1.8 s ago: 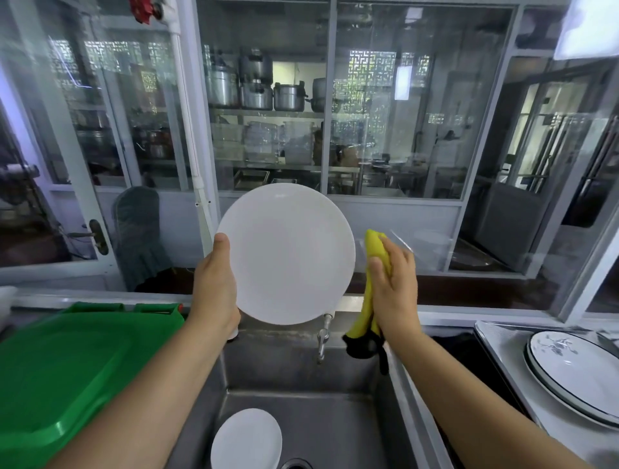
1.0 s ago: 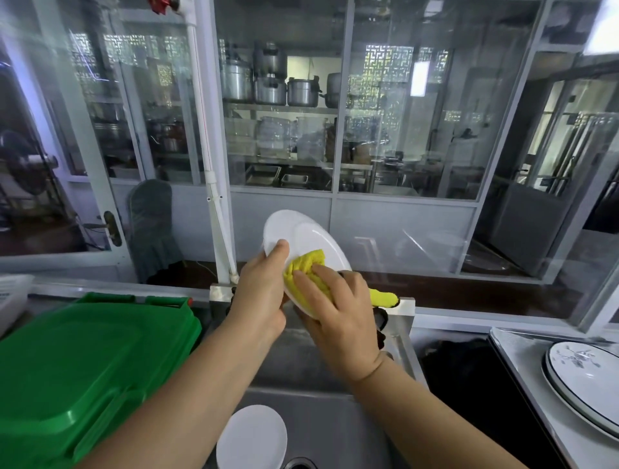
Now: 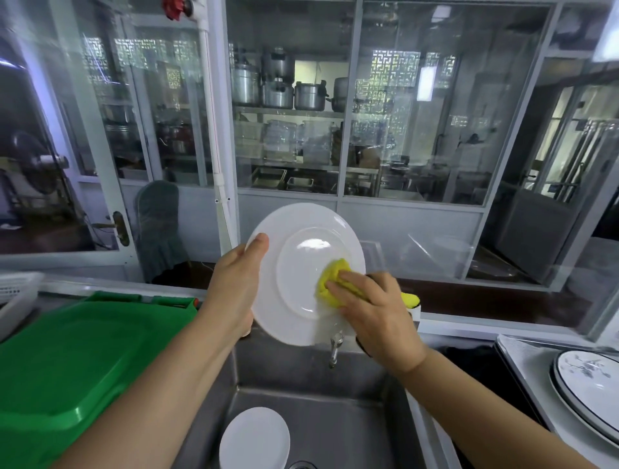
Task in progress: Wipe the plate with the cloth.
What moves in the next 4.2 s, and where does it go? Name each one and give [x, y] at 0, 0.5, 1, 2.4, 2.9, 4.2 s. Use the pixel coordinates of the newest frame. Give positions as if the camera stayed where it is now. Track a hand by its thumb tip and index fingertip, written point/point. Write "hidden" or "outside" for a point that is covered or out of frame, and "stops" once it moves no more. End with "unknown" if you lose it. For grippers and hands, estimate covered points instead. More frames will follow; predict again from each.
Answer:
plain white plate: [305, 274] [320, 298] [330, 278] [349, 244] [337, 286] [314, 240]
yellow cloth with black trim: [346, 287] [347, 235] [372, 291] [374, 292] [394, 274] [333, 294]
left hand: [261, 231]/[271, 243] [308, 259]/[311, 262] [319, 249]/[318, 258] [338, 232]/[334, 233] [327, 245]/[337, 247] [267, 228]/[279, 230]
right hand: [341, 297]/[329, 283] [335, 232]/[330, 209] [393, 239]/[375, 241] [401, 237]/[394, 230] [369, 243]/[386, 209] [328, 307]/[308, 287]

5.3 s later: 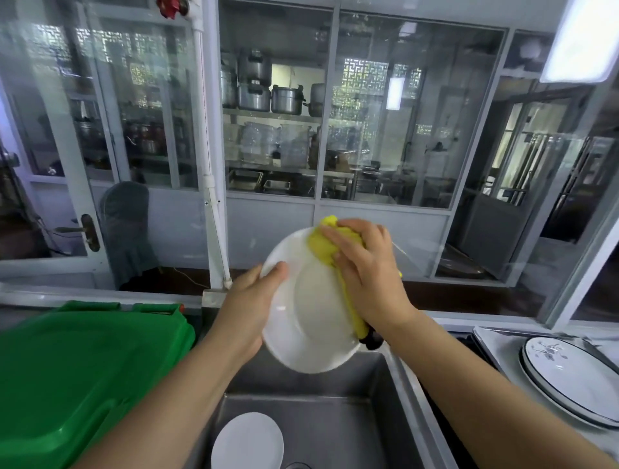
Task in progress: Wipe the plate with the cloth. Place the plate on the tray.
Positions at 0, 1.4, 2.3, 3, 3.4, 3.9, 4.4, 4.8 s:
plain white plate: [315, 300] [470, 367] outside outside outside outside hidden hidden
yellow cloth with black trim: [336, 261] outside outside outside outside [493, 427] [319, 431] [304, 436]
left hand: [284, 260]/[295, 259] [443, 324]/[447, 330] outside outside outside [389, 434]/[386, 434] [233, 467]/outside outside
right hand: [340, 252]/[325, 227] [583, 456]/[573, 424] outside outside outside [476, 401]/[479, 375] [315, 411]/[311, 391] [303, 419]/[300, 402]

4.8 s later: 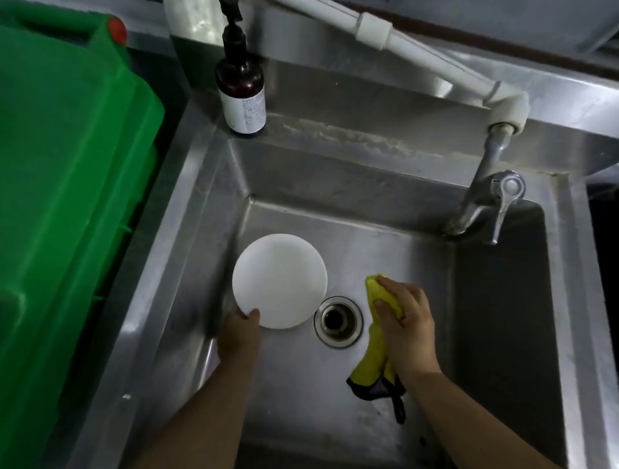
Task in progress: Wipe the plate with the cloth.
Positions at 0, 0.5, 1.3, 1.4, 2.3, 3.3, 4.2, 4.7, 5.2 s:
plain white plate: [280, 280] [281, 278] [340, 278] [376, 286] hidden hidden hidden hidden hidden
yellow cloth with black trim: [377, 338] [388, 342] [523, 415] [579, 441] hidden hidden hidden hidden hidden
left hand: [255, 312]/[249, 314] [258, 303]/[253, 303] [273, 295]/[288, 293] [293, 310]/[317, 322] unknown
right hand: [376, 302]/[378, 282] [388, 305]/[390, 285] [513, 357]/[533, 337] [562, 372]/[601, 357] unknown

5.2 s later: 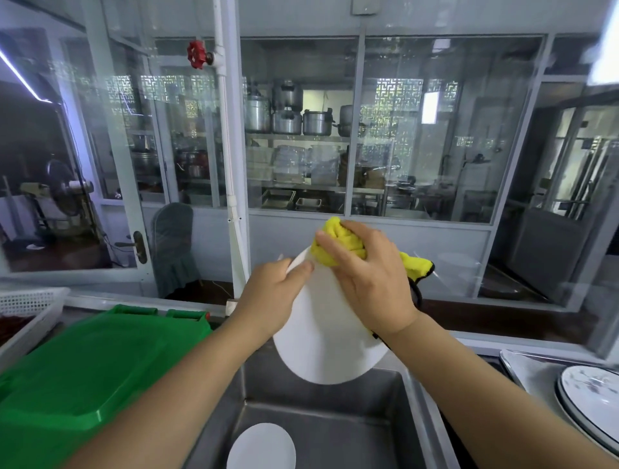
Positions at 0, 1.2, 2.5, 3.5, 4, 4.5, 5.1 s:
plain white plate: [331, 311] [312, 277] [311, 274] [330, 301] [304, 303] [315, 302] [315, 290]
yellow cloth with black trim: [353, 250] [367, 288] [334, 307] [324, 284] [380, 284] [376, 329] [310, 331]
left hand: [309, 258]/[301, 288] [268, 251]/[284, 267] [252, 244]/[281, 255] [268, 257]/[296, 276] [247, 262]/[272, 287] [274, 278]/[261, 275] [270, 280]/[284, 281]
right hand: [334, 253]/[322, 224] [364, 283]/[367, 253] [335, 319]/[316, 293] [299, 294]/[289, 263] [382, 290]/[371, 257] [355, 284]/[358, 262] [294, 346]/[293, 320]

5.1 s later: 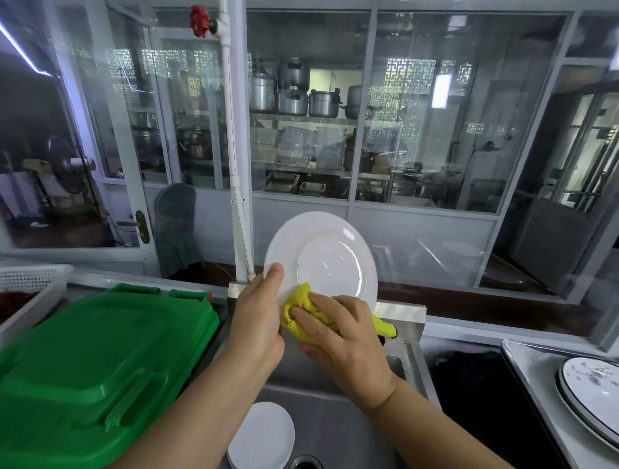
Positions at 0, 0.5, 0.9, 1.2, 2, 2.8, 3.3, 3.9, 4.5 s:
plain white plate: [321, 274] [321, 288] [320, 295] [336, 310] [330, 323] [330, 289] [343, 297] [335, 300] [321, 293]
yellow cloth with black trim: [315, 315] [340, 260] [343, 307] [344, 284] [352, 283] [394, 290] [369, 251] [392, 287] [385, 291]
left hand: [275, 262]/[289, 264] [281, 253]/[294, 254] [279, 253]/[290, 258] [305, 264]/[313, 271] [328, 277]/[328, 288] [317, 262]/[317, 250] [338, 264]/[336, 263] [323, 269]/[321, 263] [295, 247]/[302, 249]
right hand: [299, 330]/[298, 304] [324, 270]/[323, 240] [343, 317]/[331, 295] [337, 292]/[328, 268] [349, 262]/[328, 240] [364, 264]/[382, 228] [351, 230]/[343, 210] [358, 267]/[371, 228] [374, 259]/[371, 232]

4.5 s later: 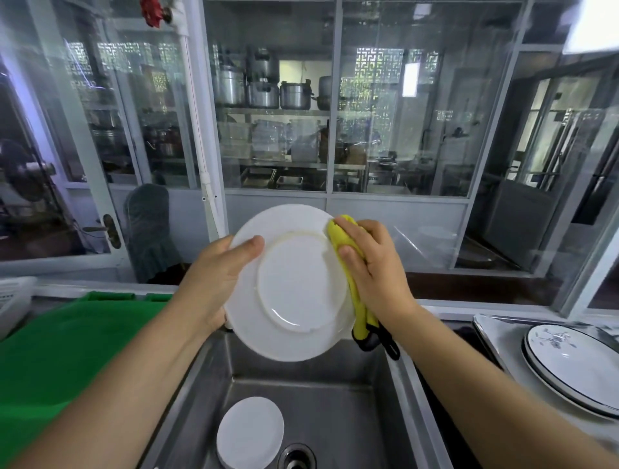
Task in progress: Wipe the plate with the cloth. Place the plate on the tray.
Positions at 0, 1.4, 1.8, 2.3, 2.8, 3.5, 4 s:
plain white plate: [291, 282] [301, 270] [264, 280] [291, 330] [429, 362] outside outside
yellow cloth with black trim: [354, 276] [318, 236] [311, 283] [321, 307] [566, 468] outside outside
left hand: [262, 238]/[269, 240] [257, 241]/[270, 241] [214, 246]/[222, 247] [255, 291]/[259, 290] [406, 322]/[413, 323] outside outside
right hand: [341, 245]/[338, 219] [303, 247]/[297, 222] [301, 291]/[294, 276] [313, 307]/[313, 284] [559, 435]/[573, 405] outside outside

